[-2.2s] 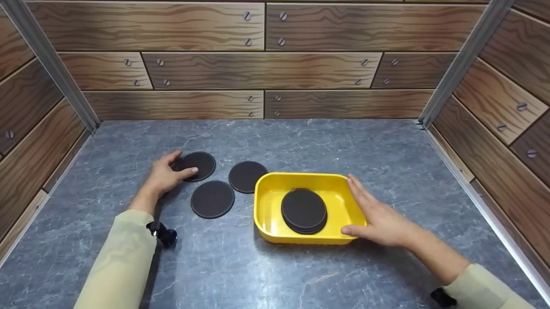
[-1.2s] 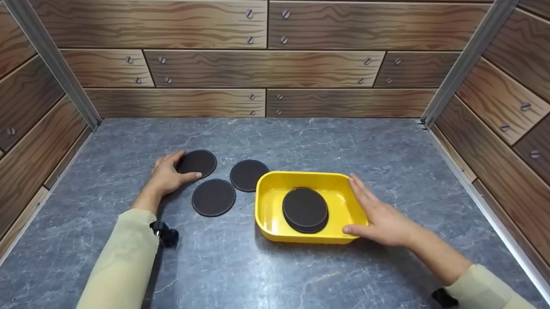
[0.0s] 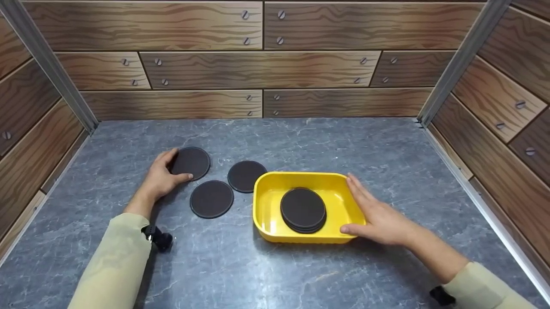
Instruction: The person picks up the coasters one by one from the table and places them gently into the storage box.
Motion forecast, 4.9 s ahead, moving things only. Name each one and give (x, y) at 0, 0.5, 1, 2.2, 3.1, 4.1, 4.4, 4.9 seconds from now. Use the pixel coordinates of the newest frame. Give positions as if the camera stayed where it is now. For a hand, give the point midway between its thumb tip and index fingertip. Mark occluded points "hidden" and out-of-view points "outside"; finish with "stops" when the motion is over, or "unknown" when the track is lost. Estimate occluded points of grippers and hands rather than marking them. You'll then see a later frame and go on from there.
round black coaster: (190, 163) (187, 165) (186, 165) (218, 156) (280, 168) (304, 199) stops
left hand: (196, 165) (188, 165) (190, 166) (221, 154) (282, 165) (311, 194) (309, 195) (303, 192)

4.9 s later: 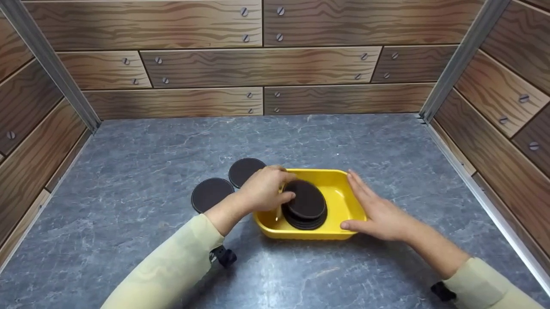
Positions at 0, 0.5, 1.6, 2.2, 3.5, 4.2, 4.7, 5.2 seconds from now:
round black coaster: (212, 195) (212, 195) (212, 195) (212, 195) (210, 195) (205, 199) (205, 199) (211, 181)
left hand: (304, 189) (271, 164) (213, 176) (217, 188) (218, 191) (215, 187) (214, 190) (216, 176)

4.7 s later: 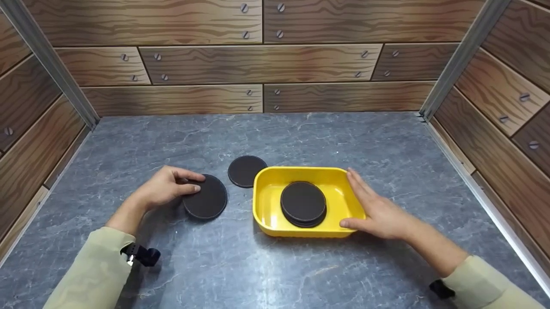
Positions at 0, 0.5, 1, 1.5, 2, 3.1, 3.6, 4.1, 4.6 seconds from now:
round black coaster: (205, 197) (210, 178) (229, 167) (260, 165) (288, 176) (301, 193) (302, 195) stops
left hand: (213, 187) (215, 174) (231, 165) (262, 161) (291, 173) (304, 190) (302, 188) (274, 153) (255, 148)

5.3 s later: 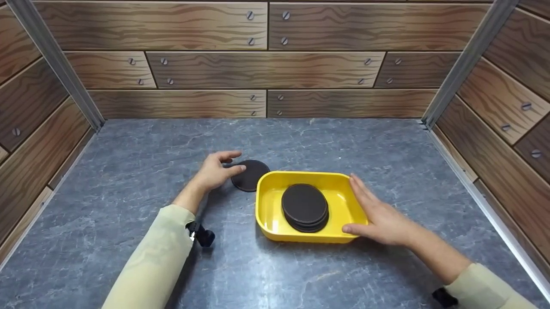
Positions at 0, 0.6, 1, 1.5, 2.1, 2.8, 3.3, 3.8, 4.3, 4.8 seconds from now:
round black coaster: (250, 175) (250, 175) (250, 174) (250, 174) (250, 173) (250, 172) (240, 172) (230, 170) (225, 162) (237, 156)
left hand: (252, 164) (256, 171) (256, 173) (256, 174) (257, 174) (257, 173) (245, 170) (237, 167) (231, 159) (243, 153)

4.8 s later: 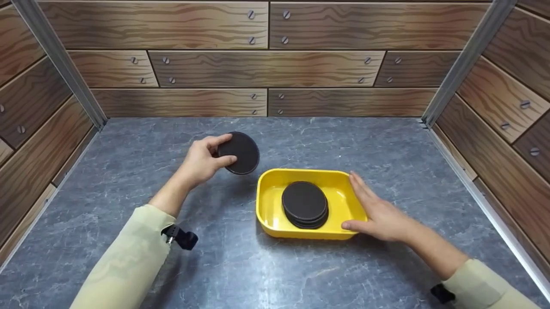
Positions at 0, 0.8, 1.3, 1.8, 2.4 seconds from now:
round black coaster: (238, 153) (279, 166) (297, 180) (302, 186) (303, 192)
left hand: (244, 151) (285, 163) (301, 175) (307, 182) (310, 187)

